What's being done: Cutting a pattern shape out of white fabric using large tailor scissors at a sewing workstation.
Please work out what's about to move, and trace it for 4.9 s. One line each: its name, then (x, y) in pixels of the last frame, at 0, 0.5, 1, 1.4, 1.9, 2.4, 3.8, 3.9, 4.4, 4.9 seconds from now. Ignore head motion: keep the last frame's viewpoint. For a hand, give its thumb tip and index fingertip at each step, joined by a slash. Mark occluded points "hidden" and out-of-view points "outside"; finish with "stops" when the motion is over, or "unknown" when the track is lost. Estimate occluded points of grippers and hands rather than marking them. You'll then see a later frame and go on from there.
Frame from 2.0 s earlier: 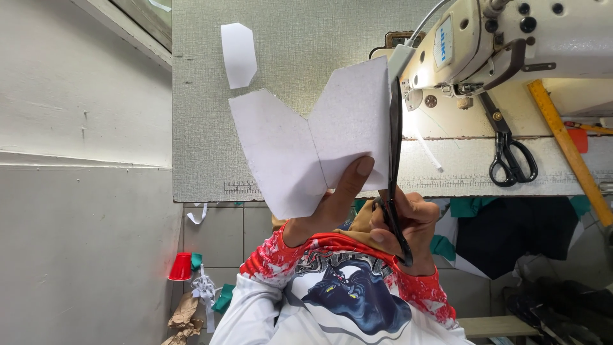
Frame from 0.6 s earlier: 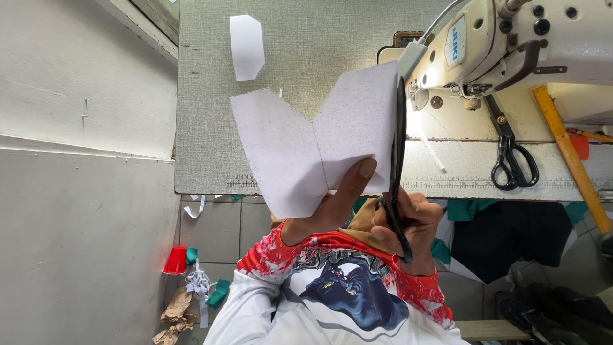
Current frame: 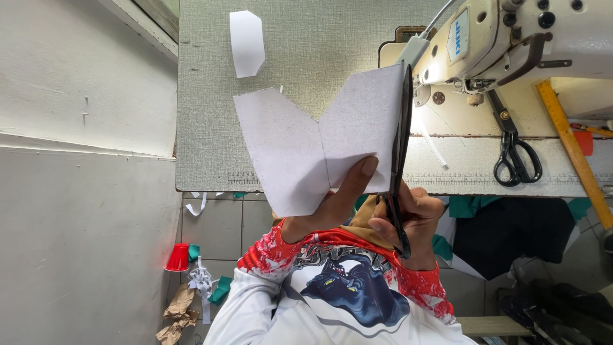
large black tailor scissors: (396, 177) (386, 168) (425, 148) (458, 105) (440, 95) (454, 123) (391, 183) stops
white fabric pattern piece: (321, 146) (309, 148) (302, 90) (346, 150) (369, 144) (320, 74) (355, 99) (355, 100) (353, 104) (353, 106)
left hand: (364, 165)/(361, 160) (367, 164)/(365, 158) (326, 136)/(318, 132) (330, 178)/(310, 185) (335, 138)/(328, 99) (308, 104)/(287, 77) (349, 123)/(308, 112) (348, 125)/(306, 114) (345, 128)/(300, 119) (345, 131)/(299, 123)
right hand: (370, 221)/(390, 177) (361, 215)/(385, 173) (396, 203)/(430, 160) (409, 169)/(462, 116) (393, 152)/(442, 112) (416, 179)/(455, 134) (386, 250)/(402, 188) (386, 249)/(401, 189) (381, 247)/(397, 191) (380, 244)/(396, 192)

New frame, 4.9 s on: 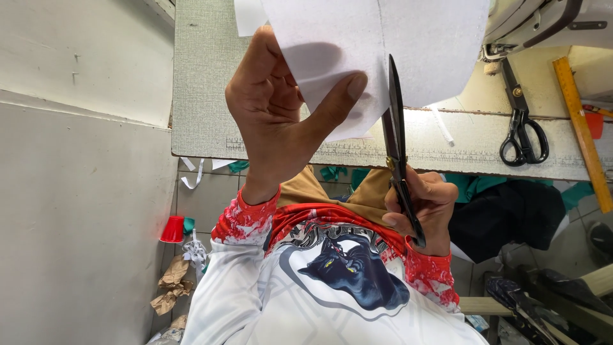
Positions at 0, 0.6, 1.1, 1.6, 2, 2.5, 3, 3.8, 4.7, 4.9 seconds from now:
large black tailor scissors: (397, 159) (397, 159) (396, 159) (393, 158) (395, 155) (396, 152) (397, 153) (394, 153) (392, 147) (374, 131)
white fabric pattern piece: (374, 56) (372, 58) (372, 59) (369, 58) (372, 66) (376, 68) (380, 70) (368, 74) (349, 83) (281, 66)
left hand: (362, 86)/(313, 73) (359, 89)/(314, 73) (362, 91)/(315, 73) (358, 92)/(307, 80) (361, 102)/(321, 84) (369, 107)/(331, 90) (370, 108)/(331, 92) (367, 107)/(332, 89) (370, 114)/(337, 93) (301, 80)/(276, 70)
right hand: (382, 218)/(404, 164) (378, 214)/(402, 166) (377, 212)/(402, 166) (380, 218)/(402, 166) (380, 215)/(401, 162) (376, 209)/(400, 159) (377, 209)/(399, 160) (377, 211)/(400, 161) (371, 204)/(392, 154) (366, 185)/(386, 142)

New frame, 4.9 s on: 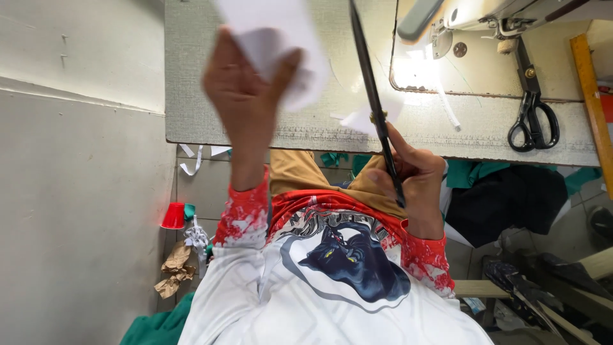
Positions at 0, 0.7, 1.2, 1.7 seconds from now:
large black tailor scissors: (377, 115) (411, 85) (342, 83) (332, 32)
white fabric pattern piece: (276, 43) (248, 70) outside outside
left hand: (299, 59)/(271, 47) (256, 74)/(245, 73) outside outside
right hand: (368, 172)/(389, 127) (396, 128)/(417, 94) (335, 129)/(368, 78) (335, 92)/(353, 43)

